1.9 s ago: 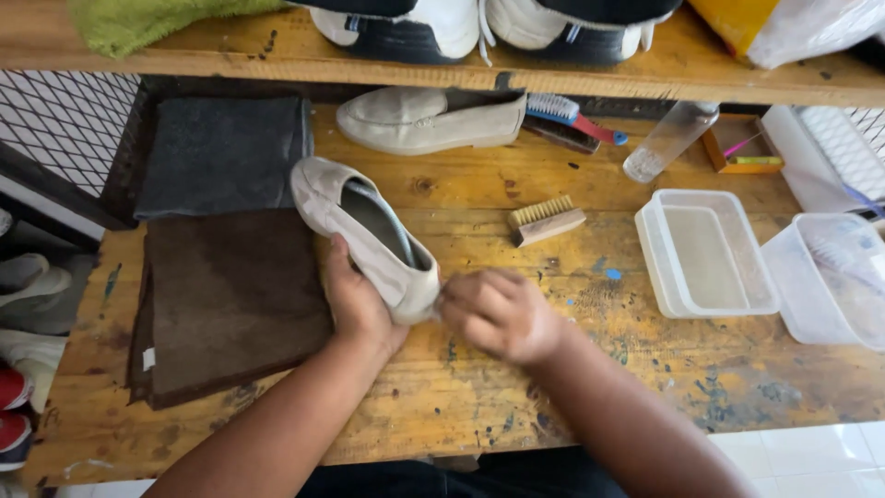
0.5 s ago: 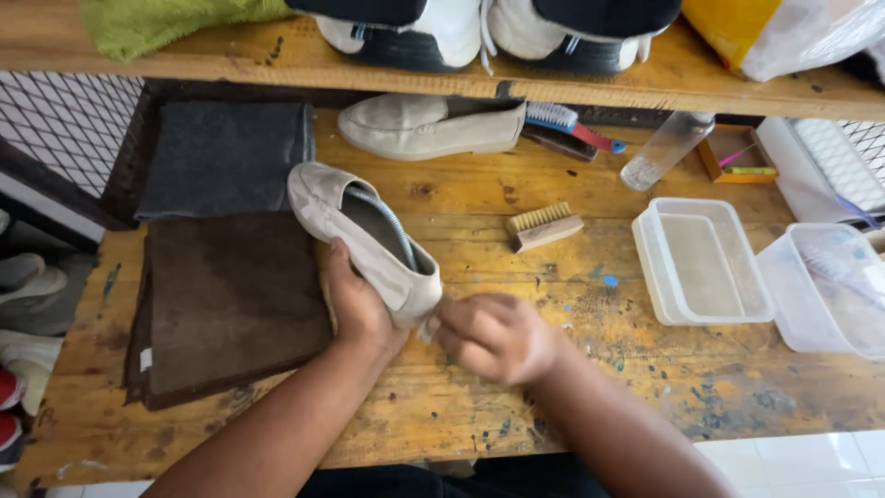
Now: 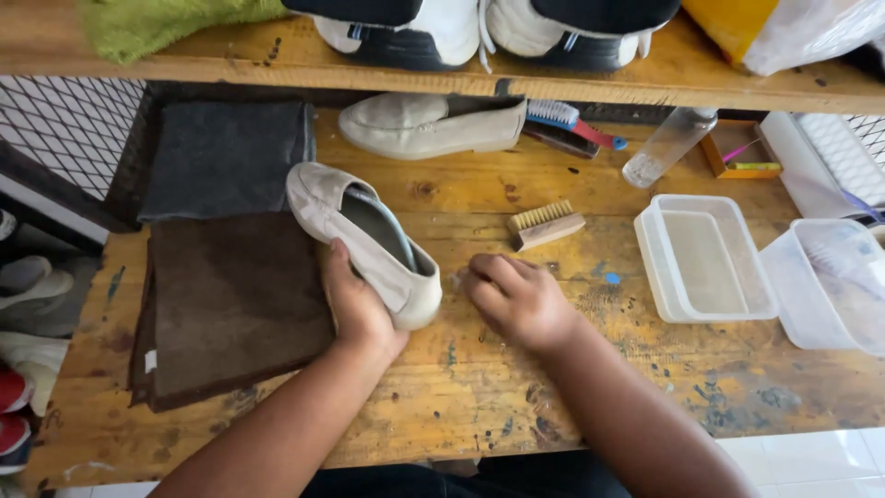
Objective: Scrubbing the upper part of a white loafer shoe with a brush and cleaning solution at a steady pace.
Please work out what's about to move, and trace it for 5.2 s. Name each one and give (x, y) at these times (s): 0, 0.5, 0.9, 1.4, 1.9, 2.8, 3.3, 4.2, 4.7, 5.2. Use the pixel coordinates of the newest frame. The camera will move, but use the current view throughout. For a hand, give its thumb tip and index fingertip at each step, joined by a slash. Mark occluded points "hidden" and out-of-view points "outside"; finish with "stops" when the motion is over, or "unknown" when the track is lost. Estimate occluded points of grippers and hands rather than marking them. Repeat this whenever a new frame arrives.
white loafer with spring shoe tree: (364, 245) (370, 246) (369, 244) (378, 247) (383, 243) (399, 247) (396, 245) (397, 245) (396, 246) (407, 250)
small thin cleaning brush: (460, 279) (437, 325) (448, 305) (461, 281) (460, 284) (459, 288) (445, 313) (470, 285) stops
left hand: (332, 224)/(351, 219) (343, 228)/(369, 221) (343, 222)/(372, 217) (351, 224)/(380, 219) (359, 222)/(387, 217) (375, 232)/(410, 226) (372, 229)/(401, 224) (369, 225)/(400, 220) (374, 224)/(404, 221) (388, 235)/(418, 231)
right hand: (467, 286)/(470, 286) (455, 340)/(447, 332) (452, 323)/(447, 316) (470, 280)/(468, 276) (470, 308)/(465, 303) (472, 288)/(466, 284) (453, 320)/(446, 321) (487, 288)/(482, 286) (460, 315)/(455, 315) (479, 286)/(472, 281)

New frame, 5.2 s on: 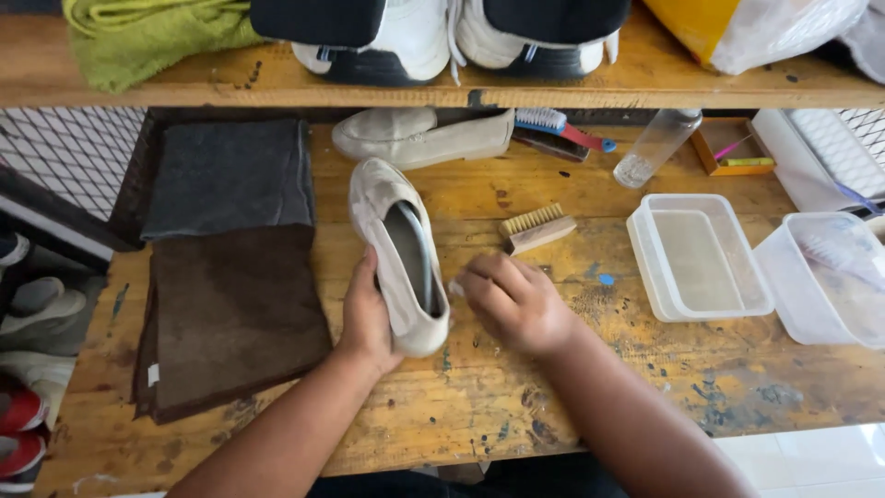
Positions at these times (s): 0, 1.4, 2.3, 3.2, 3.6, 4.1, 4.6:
small thin cleaning brush: (456, 288) (450, 306) (438, 335) (432, 338) (441, 321) (454, 306) (447, 314)
left hand: (379, 244)/(410, 238) (376, 238)/(410, 233) (371, 236)/(408, 231) (366, 244)/(393, 235) stops
right hand: (468, 291)/(462, 286) (462, 309)/(456, 305) (441, 340)/(443, 345) (437, 341)/(445, 347) (452, 326)/(446, 325) (469, 308)/(462, 309) (453, 325)/(448, 326)

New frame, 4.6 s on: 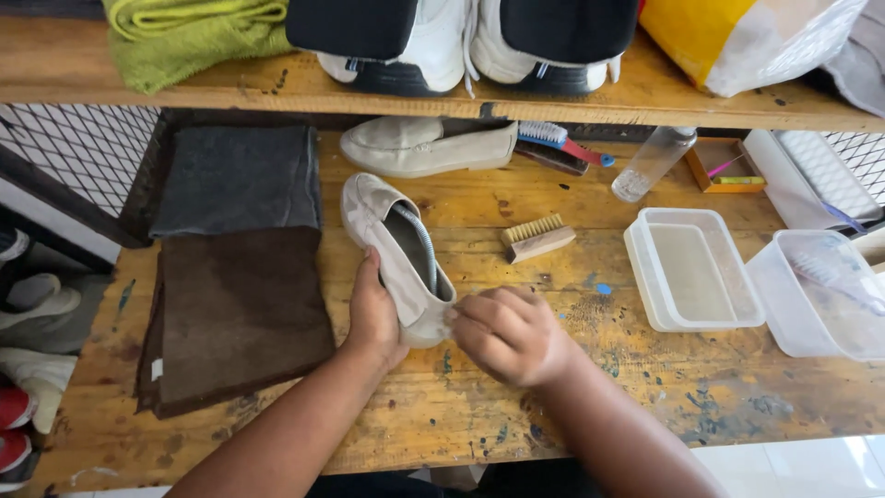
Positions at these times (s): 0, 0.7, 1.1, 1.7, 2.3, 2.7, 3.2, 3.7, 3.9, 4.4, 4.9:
white loafer with spring shoe tree: (398, 259) (403, 260) (400, 260) (412, 265) (398, 258) (394, 257) (381, 250) (362, 240) (358, 242) (349, 241) (365, 241)
small thin cleaning brush: (451, 315) (460, 325) (494, 269) (487, 271) (488, 271) (490, 269) (509, 256) (506, 259) (502, 262) (509, 269) (503, 295)
left hand: (378, 244)/(401, 236) (383, 244)/(409, 241) (388, 249)/(422, 250) (391, 249)/(438, 262) (376, 238)/(408, 236) (369, 233)/(400, 235) (410, 266)/(414, 259) (462, 292)/(431, 241) (461, 310)/(428, 246) (454, 305)/(414, 234) (462, 325)/(440, 243)
right hand: (457, 327)/(451, 328) (467, 330)/(460, 317) (498, 274)/(497, 261) (485, 276)/(488, 263) (487, 274)/(488, 264) (489, 276)/(492, 263) (510, 262)/(514, 252) (509, 269)/(511, 258) (502, 270)/(497, 245) (509, 274)/(504, 260) (455, 324)/(477, 256)

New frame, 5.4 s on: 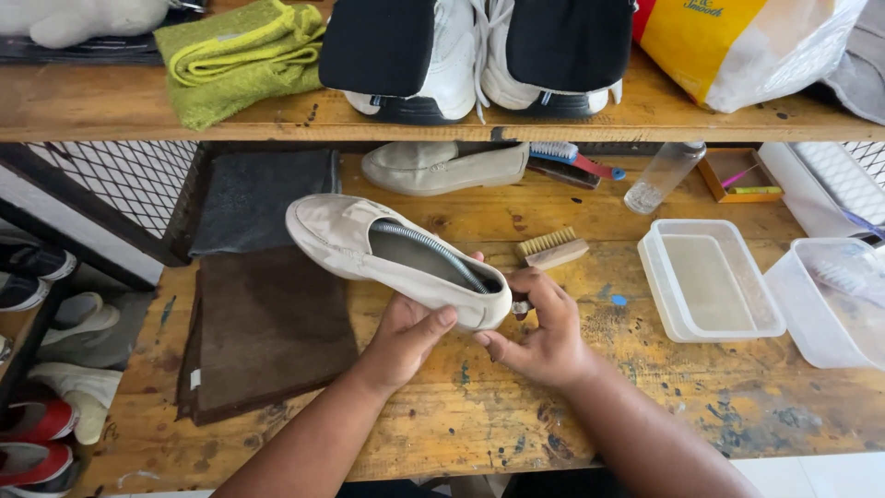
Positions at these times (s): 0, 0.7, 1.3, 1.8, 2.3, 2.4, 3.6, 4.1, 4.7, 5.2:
white loafer with spring shoe tree: (398, 259) (391, 261) (394, 263) (396, 264) (400, 265) (401, 265) (432, 323) (443, 338) (463, 331) (436, 373)
small thin cleaning brush: (520, 307) (525, 298) (519, 280) (523, 292) (524, 294) (526, 291) (523, 346) (549, 349) (558, 345) (558, 334)
left hand: (463, 312)/(466, 256) (458, 300)/(456, 260) (458, 299)/(455, 259) (457, 299)/(464, 267) (457, 294)/(466, 286) (453, 296)/(462, 298) (391, 307)/(410, 331) (324, 299)/(472, 338) (415, 305)/(436, 265) (421, 323)/(450, 280)
right hand: (474, 330)/(498, 285) (519, 307)/(517, 282) (530, 287)/(515, 259) (524, 298)/(513, 272) (517, 297)/(510, 280) (520, 296)/(514, 276) (494, 339)/(500, 306) (518, 325)/(531, 317) (516, 327)/(535, 341) (585, 339)/(521, 326)

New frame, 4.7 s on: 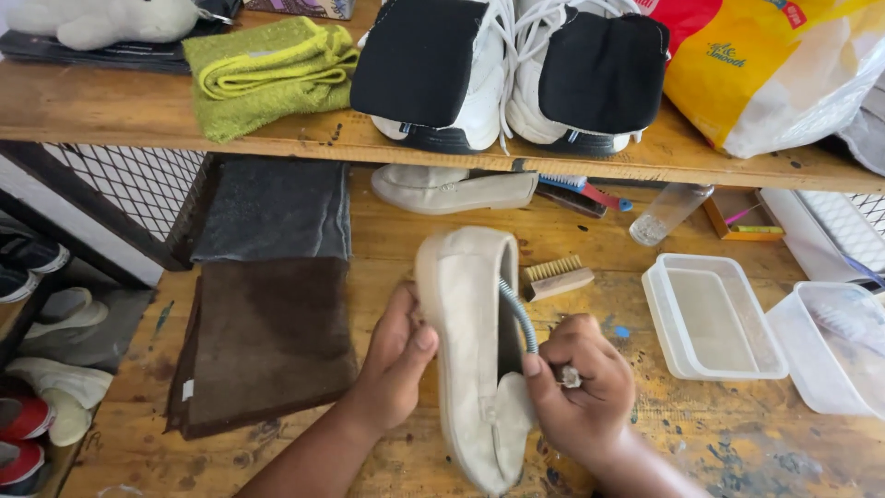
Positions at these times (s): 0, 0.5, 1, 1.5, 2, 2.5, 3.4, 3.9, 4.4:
white loafer with spring shoe tree: (474, 356) (443, 397) (452, 417) (446, 417) (442, 415) (447, 417) (444, 421) (444, 420) (445, 436)
small thin cleaning brush: (570, 376) (571, 366) (550, 306) (524, 332) (513, 350) (517, 332) (517, 352) (522, 342) hidden
left hand: (430, 327)/(449, 286) (432, 345)/(461, 302) (461, 377)/(495, 332) (457, 365)/(486, 347) (455, 364)/(480, 354) (456, 367)/(477, 356) (459, 371)/(485, 351) (460, 370)/(474, 362) (467, 387)/(489, 350)
right hand: (528, 356)/(546, 371) (600, 373)/(532, 354) (550, 318)/(558, 305) (533, 335)/(523, 323) (522, 355)/(515, 345) (531, 333)/(516, 325) (534, 344)/(520, 345) (528, 341)/(525, 332) (521, 354)/(516, 356)

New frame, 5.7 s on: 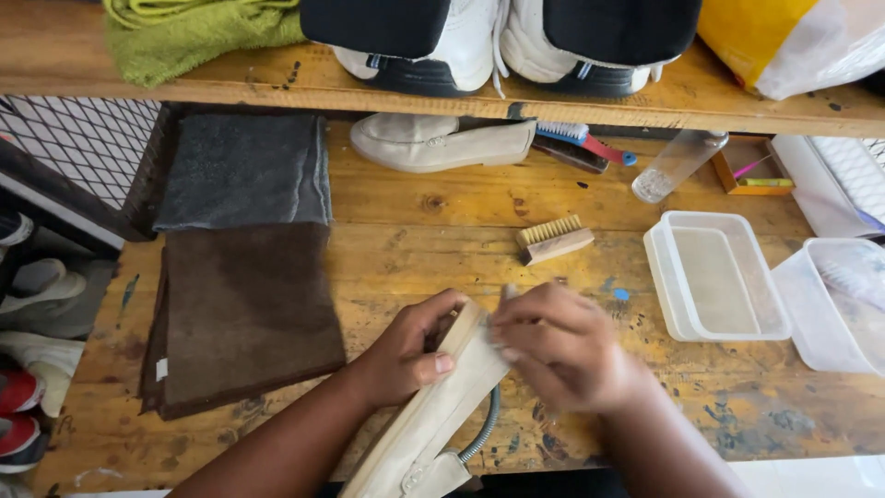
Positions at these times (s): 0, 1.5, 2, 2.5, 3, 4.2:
left hand: (455, 356)/(475, 336) (467, 359)/(479, 337) (461, 357)/(483, 335) (461, 358)/(491, 329) (464, 360)/(480, 343) (445, 354)/(481, 314)
right hand: (506, 349)/(498, 339) (505, 325)/(495, 316) (506, 313)/(500, 310) (500, 336)/(495, 327) (506, 314)/(499, 310) (512, 316)/(501, 311)

